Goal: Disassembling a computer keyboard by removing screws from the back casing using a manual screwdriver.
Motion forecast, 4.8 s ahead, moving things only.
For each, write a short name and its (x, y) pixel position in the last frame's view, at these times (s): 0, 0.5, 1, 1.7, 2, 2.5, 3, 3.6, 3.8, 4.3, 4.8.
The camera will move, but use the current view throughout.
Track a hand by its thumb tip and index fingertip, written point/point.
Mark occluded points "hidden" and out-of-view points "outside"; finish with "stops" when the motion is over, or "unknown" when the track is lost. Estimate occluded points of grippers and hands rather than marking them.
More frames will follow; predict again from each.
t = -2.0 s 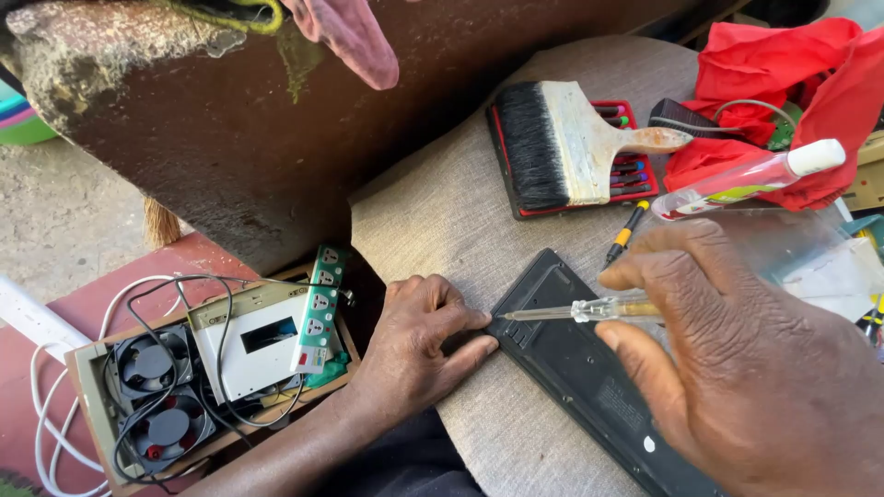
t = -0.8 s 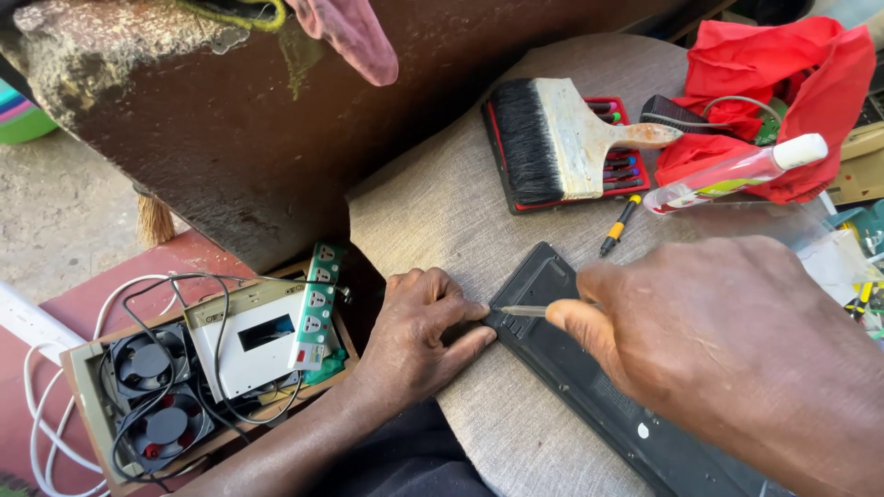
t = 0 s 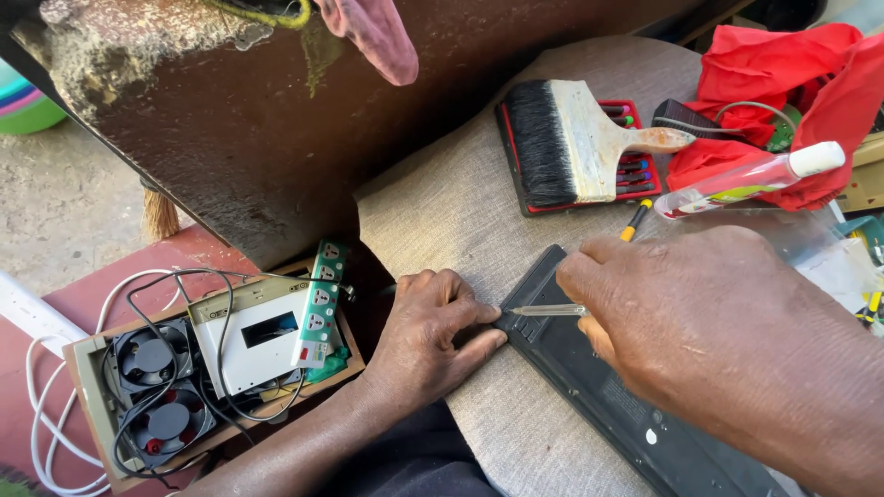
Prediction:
clear-handled tester screwdriver: (564, 311) (544, 311) (575, 314) (562, 307) (564, 308) (773, 274) (680, 267) (639, 240) (655, 258) (592, 274) (594, 276)
left hand: (505, 339)/(498, 316) (511, 336)/(517, 293) (528, 320)/(532, 307) (514, 338)/(489, 266) (515, 340)/(493, 266) (535, 307)/(529, 282) (564, 269)/(557, 249) (564, 287)/(559, 275) (563, 285)/(556, 274) stops
right hand: (588, 323)/(610, 308) (571, 309)/(597, 304) (656, 342)/(600, 315) (599, 330)/(611, 329) (589, 324)/(615, 323) (788, 321)/(780, 263) (672, 277)/(660, 268) (637, 249)/(639, 249) (636, 271)/(633, 279) (573, 286)/(561, 286) (574, 287)/(565, 289)

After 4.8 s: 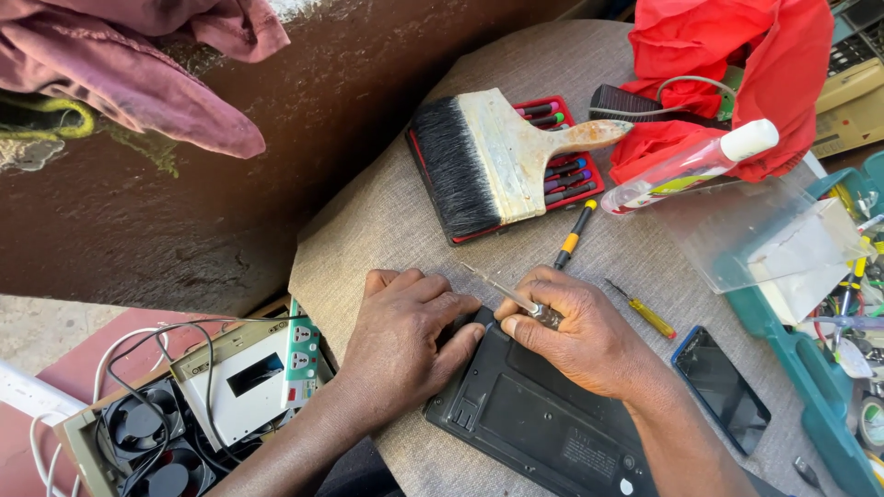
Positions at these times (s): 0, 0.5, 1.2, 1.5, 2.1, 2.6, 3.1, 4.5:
clear-handled tester screwdriver: (528, 305) (515, 301) (509, 304) (509, 305) (517, 299) (635, 341) (634, 306) (593, 315)
left hand: (485, 328)/(479, 310) (484, 328)/(478, 310) (481, 329)/(478, 311) (483, 329)/(479, 311) (483, 329)/(478, 311) (482, 333)/(491, 305) (488, 339)/(502, 314) (488, 339)/(499, 329)
right hand: (507, 321)/(501, 322) (511, 323)/(514, 330) (506, 317)/(508, 326) (505, 317)/(506, 324) (510, 320)/(502, 310) (658, 386)/(663, 343) (670, 333)/(706, 284) (600, 324)/(624, 250)

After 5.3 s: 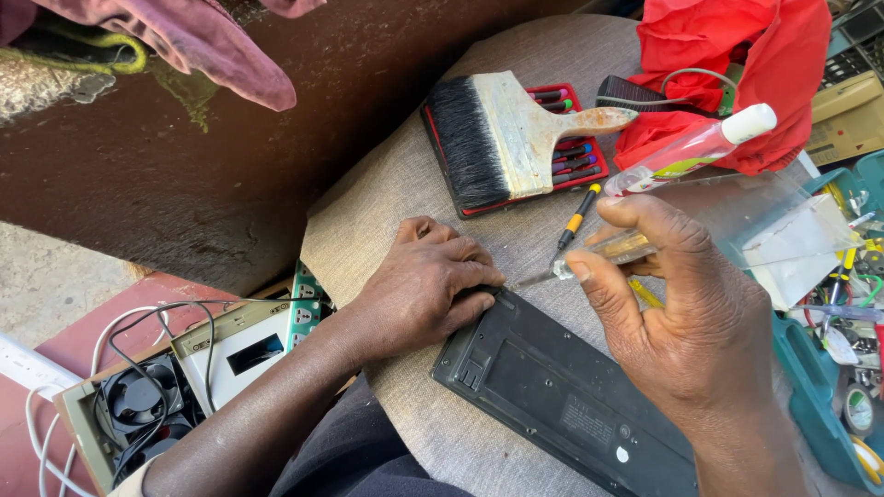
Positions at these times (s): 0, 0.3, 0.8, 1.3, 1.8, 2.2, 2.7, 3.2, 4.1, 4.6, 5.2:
clear-handled tester screwdriver: (591, 257) (595, 263) (580, 274) (584, 262) (586, 263) (584, 254) (582, 263) (592, 259) (588, 267) (598, 263) (581, 258)
left hand: (495, 299)/(502, 287) (491, 301)/(503, 271) (489, 302)/(506, 262) (489, 302)/(505, 264) (489, 301)/(506, 264) (490, 300)/(507, 263) (490, 300)/(504, 269) stops
right hand: (582, 257)/(620, 203) (567, 256)/(627, 229) (593, 287)/(589, 224) (576, 276)/(602, 199) (590, 277)/(608, 181) (578, 266)/(602, 176) (589, 274)/(581, 191) (596, 269)/(608, 187) (585, 287)/(602, 203) (568, 270)/(627, 242) (571, 279)/(602, 231)

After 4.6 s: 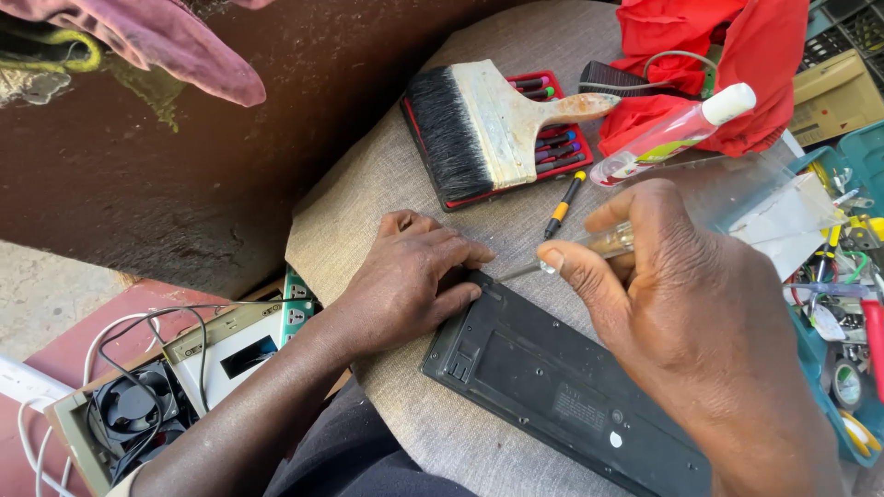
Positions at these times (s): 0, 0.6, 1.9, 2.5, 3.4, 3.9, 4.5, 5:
clear-handled tester screwdriver: (580, 250) (563, 245) (583, 233) (692, 270) (580, 261) (581, 231) (565, 437) (710, 481)
left hand: (476, 292)/(490, 263) (479, 293)/(491, 262) (478, 291)/(492, 262) (487, 292)/(499, 274) (491, 281)/(496, 268) (485, 281)/(491, 266) (482, 281)/(492, 268) (477, 282)/(487, 269)
right hand: (550, 258)/(609, 227) (553, 267)/(583, 217) (551, 236)/(662, 208) (678, 248)/(713, 192) (566, 261)/(555, 239) (572, 224)/(565, 221) (541, 429)/(546, 433) (540, 438)/(543, 435)

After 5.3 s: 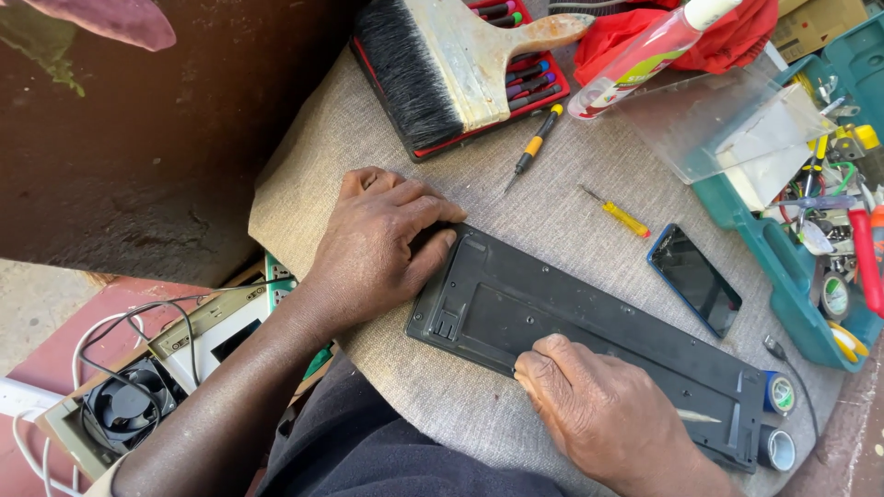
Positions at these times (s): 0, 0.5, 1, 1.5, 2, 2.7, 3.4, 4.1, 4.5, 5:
clear-handled tester screwdriver: (688, 416) (679, 434) (563, 395) (676, 448) (538, 415) (556, 416) outside outside (769, 493) (783, 495)
left hand: (456, 233)/(464, 218) (455, 235)/(463, 216) (454, 235)/(464, 216) (455, 235)/(463, 216) (458, 236)/(466, 219) (457, 237)/(466, 223) (519, 375)/(533, 372) (540, 374)/(532, 363) (539, 381)/(532, 366) (544, 371)/(539, 366)
right hand: (526, 376)/(522, 368) (535, 373)/(527, 379) (522, 381)/(526, 369) (529, 380)/(518, 375) (516, 370)/(522, 378) (532, 372)/(529, 370) (853, 487)/(831, 459) (874, 491)/(826, 435) (835, 478)/(800, 434) (836, 477)/(808, 435)

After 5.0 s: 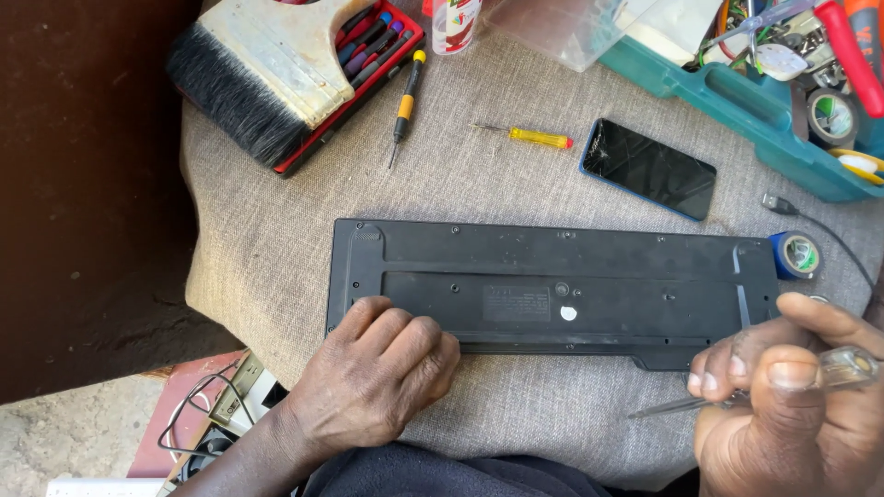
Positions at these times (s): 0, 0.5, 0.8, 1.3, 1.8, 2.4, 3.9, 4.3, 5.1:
clear-handled tester screwdriver: (753, 393) (746, 386) (760, 378) (756, 380) (757, 376) (770, 369) (482, 381) (474, 382) (501, 379)
left hand: (455, 345)/(448, 341) (450, 345)/(445, 344) (448, 357)/(463, 346) (445, 338)/(444, 344) (458, 340)/(455, 349) (451, 343)/(446, 342) (405, 374)/(415, 346) (396, 370)/(411, 350) (403, 363)/(415, 340)
right hand: (790, 359)/(782, 310) (771, 354)/(766, 307) (769, 349)/(767, 309) (781, 354)/(779, 307) (750, 351)/(756, 307) (734, 354)/(737, 314) (466, 356)/(463, 351) (457, 350)/(459, 348) (473, 370)/(473, 341)

